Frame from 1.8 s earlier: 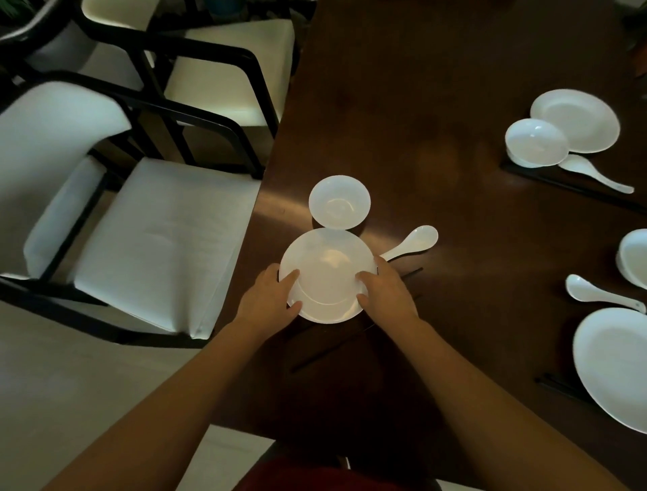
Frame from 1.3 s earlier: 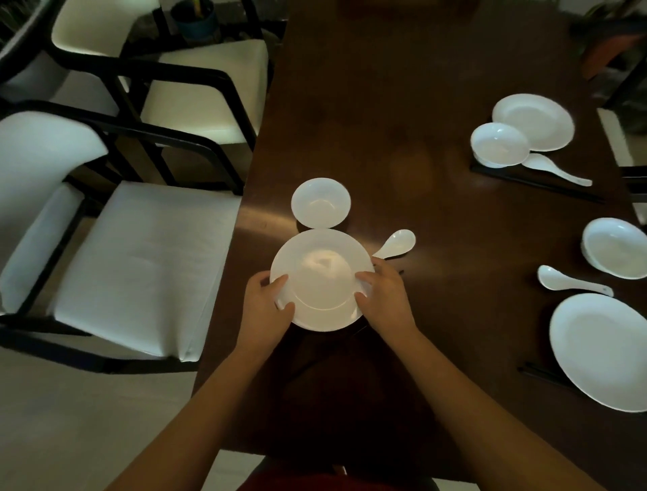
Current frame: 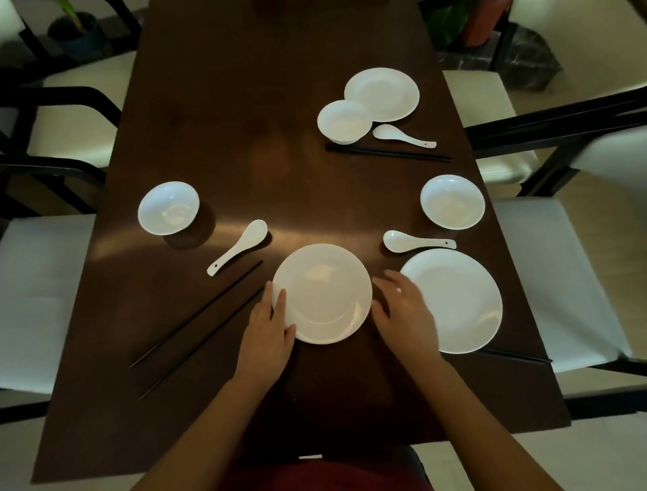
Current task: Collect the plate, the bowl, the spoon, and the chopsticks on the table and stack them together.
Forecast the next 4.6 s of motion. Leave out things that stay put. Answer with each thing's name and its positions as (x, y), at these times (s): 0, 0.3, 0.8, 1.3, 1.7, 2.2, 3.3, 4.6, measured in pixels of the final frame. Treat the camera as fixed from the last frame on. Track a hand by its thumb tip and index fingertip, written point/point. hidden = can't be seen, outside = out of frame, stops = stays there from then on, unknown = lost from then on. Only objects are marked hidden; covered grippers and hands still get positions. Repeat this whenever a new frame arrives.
white plate: (453, 300) (453, 300) (446, 300) (381, 273) (323, 289) (323, 283) (321, 224) (321, 224)
white plate: (382, 94) (382, 94) (382, 94) (382, 94) (382, 94) (382, 94) (382, 94) (425, 72)
left hand: (293, 321)/(280, 285) (287, 317)/(268, 291) (283, 312)/(277, 301) (269, 297)/(276, 299) (283, 309)/(280, 298) (283, 306)/(276, 289) unknown
right hand: (376, 298)/(378, 276) (488, 304)/(505, 280) (495, 309)/(494, 292) (426, 277)/(423, 259) (366, 283)/(363, 267) (364, 271)/(357, 258) (412, 106)/(402, 77) (449, 82)/(466, 68)

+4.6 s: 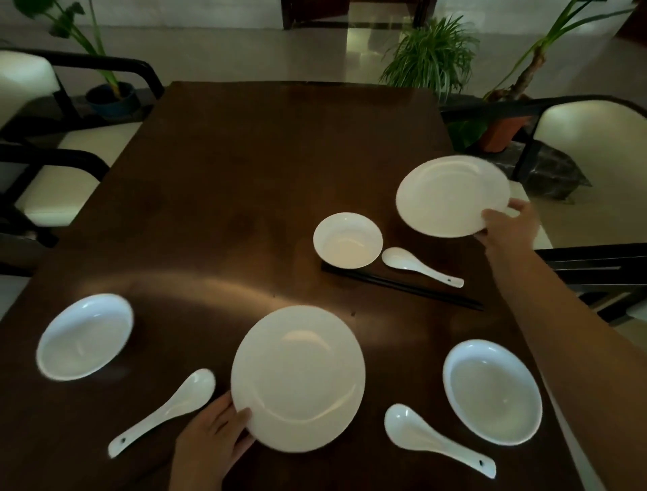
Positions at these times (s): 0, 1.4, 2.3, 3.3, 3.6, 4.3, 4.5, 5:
white plate: (453, 196) (301, 367) (299, 432) (296, 484) stops
small white bowl: (85, 336) (85, 336) (85, 336) (85, 336) (101, 333) (229, 391) (276, 446) (283, 472)
left hand: (226, 371)/(274, 393) (244, 408)/(244, 383) outside/(222, 488) (36, 360)/(39, 318) (59, 350)/(62, 318) (183, 402)/(192, 357) (229, 451)/(239, 401) (239, 472)/(241, 420)
right hand: (483, 214)/(505, 199) (344, 356)/(349, 334) (332, 422)/(338, 387) (127, 314)/(116, 285) (128, 315)/(126, 289) (268, 380)/(263, 348) (311, 432)/(309, 398) (415, 425)/(414, 420)

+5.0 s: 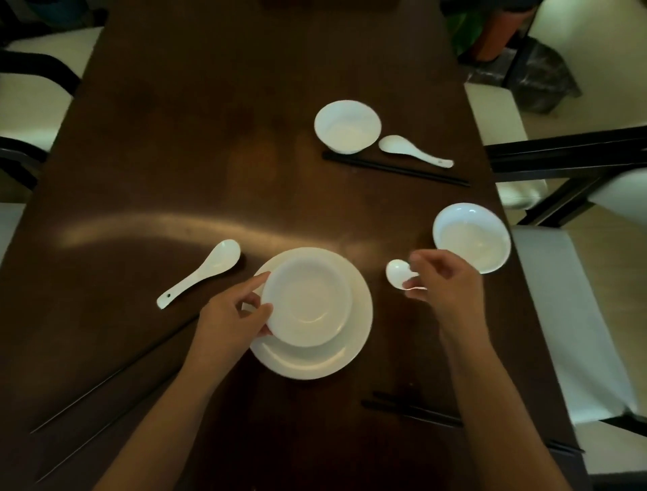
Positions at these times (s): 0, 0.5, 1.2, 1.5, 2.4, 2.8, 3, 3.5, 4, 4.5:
small white bowl: (306, 301) (308, 299) (304, 323) hidden hidden hidden hidden hidden hidden hidden
small white bowl: (472, 237) (468, 237) (319, 276) (312, 295) (314, 312) (314, 312) (314, 312) (314, 312) hidden hidden
small white bowl: (348, 127) (348, 127) (348, 127) (348, 127) (342, 130) (348, 132) (345, 148) (320, 280) (311, 300) (313, 302)
left hand: (272, 300)/(268, 268) (274, 303)/(271, 269) (256, 277)/(273, 288) (276, 302)/(272, 282) (278, 314)/(277, 292) (277, 310)/(276, 288) (272, 302)/(274, 285) (267, 282)/(272, 286) (275, 304)/(270, 281) (203, 265)/(199, 254)
right hand: (410, 257)/(409, 255) (473, 264)/(493, 244) (355, 281)/(348, 246) (341, 295)/(337, 260) (365, 131)/(355, 124) (379, 130)/(368, 114) (375, 147)/(365, 127) (350, 271)/(338, 245) (340, 283)/(338, 252) (417, 275)/(420, 256)

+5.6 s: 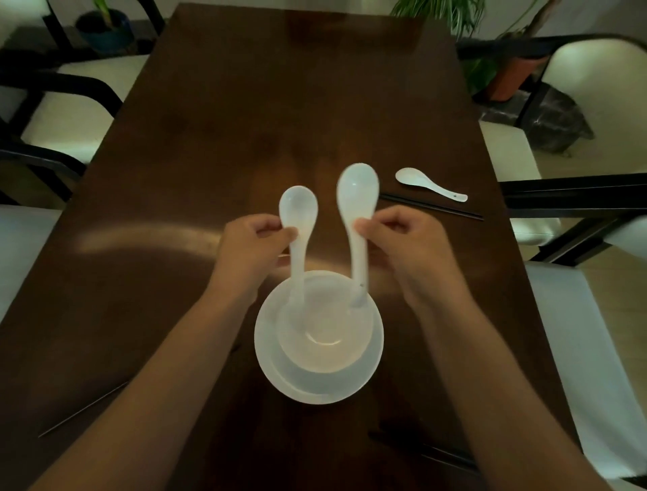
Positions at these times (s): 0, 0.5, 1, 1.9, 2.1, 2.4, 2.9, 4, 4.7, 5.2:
white ceramic spoon: (358, 223) (335, 230) (331, 232) (342, 230) (347, 235) hidden hidden hidden hidden hidden
white ceramic spoon: (428, 183) (428, 183) (425, 180) (355, 202) (356, 210) (344, 228) (327, 257) (300, 322) stops
pair of black chopsticks: (106, 400) (106, 400) (106, 400) (106, 400) (106, 400) (106, 400) (106, 400) (106, 400) (106, 400) (133, 384)
left hand: (297, 226)/(291, 219) (332, 220)/(331, 217) (327, 225)/(323, 218) (336, 215)/(331, 209) (338, 218)/(337, 213) (338, 226)/(337, 223) (330, 254)/(328, 246) (263, 316)/(266, 309) (159, 407)/(155, 350) (138, 380)/(143, 376)
right hand: (353, 221)/(359, 224) (331, 225)/(343, 235) (435, 190)/(441, 175) (352, 210)/(356, 199) (352, 217)/(363, 213) (340, 235)/(353, 237) (336, 220)/(336, 216) (342, 326)/(353, 310) (181, 385)/(154, 347) (179, 362)/(173, 351)

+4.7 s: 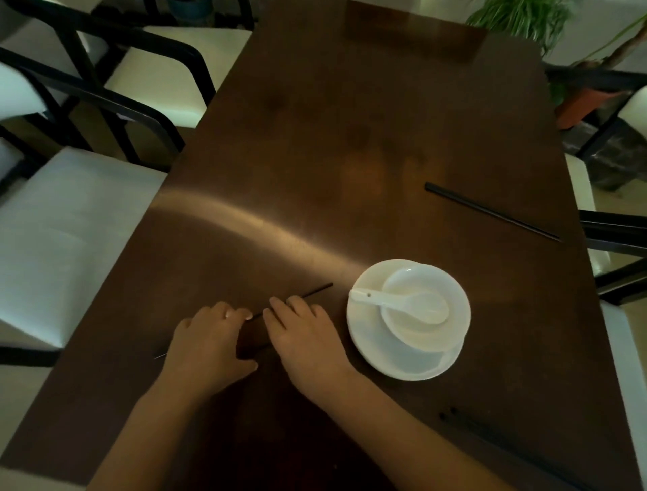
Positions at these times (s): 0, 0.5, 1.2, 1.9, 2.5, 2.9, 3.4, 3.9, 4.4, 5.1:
pair of black chopsticks: (251, 326) (249, 330) (261, 239) (535, 269) (576, 325) (543, 362) (590, 378) (573, 348) (548, 298) (470, 212)
pair of black chopsticks: (521, 453) (521, 453) (521, 453) (521, 453) (551, 470) (562, 458) (625, 396) (599, 356) hidden hidden
left hand: (257, 355)/(254, 304) (241, 328)/(244, 325) (268, 254)/(275, 244) (510, 297)/(528, 301) (565, 340)/(579, 342) (531, 377)/(537, 380) (569, 385)/(579, 401) (560, 361)/(572, 363) (534, 313)/(552, 314) (469, 230)/(480, 226)
right hand: (284, 339)/(263, 300) (276, 319)/(269, 309) (295, 191)/(288, 191) (565, 218)/(551, 208) (532, 473)/(527, 437) (552, 466)/(551, 451) (623, 382)/(606, 374) (611, 328)/(608, 307) (571, 248)/(550, 246) (519, 229)/(519, 224)

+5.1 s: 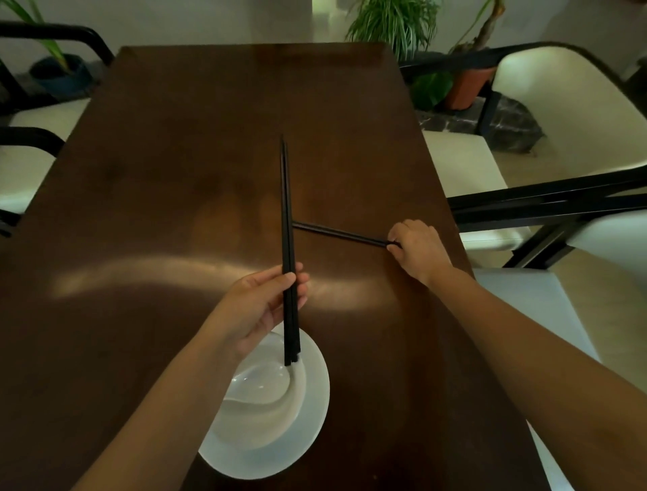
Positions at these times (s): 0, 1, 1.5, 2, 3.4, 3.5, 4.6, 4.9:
pair of black chopsticks: (288, 258) (349, 277) (356, 295) (370, 296) (418, 227) (417, 235) (310, 381) (308, 389)
pair of black chopsticks: (359, 238) (373, 307) (367, 294) (377, 299) hidden hidden hidden hidden
left hand: (294, 277)/(306, 268) (348, 296)/(362, 292) (357, 307)/(376, 298) (374, 307)/(390, 308) (338, 295)/(368, 289) (355, 301)/(380, 298) (309, 476)/(322, 469) outside/(324, 489)
right hand: (389, 241)/(389, 236) (421, 254)/(414, 259) (394, 226)/(385, 229) (397, 229)/(387, 231) (405, 215)/(401, 218) (408, 216)/(403, 224) (299, 328)/(304, 331) (306, 308)/(304, 318)

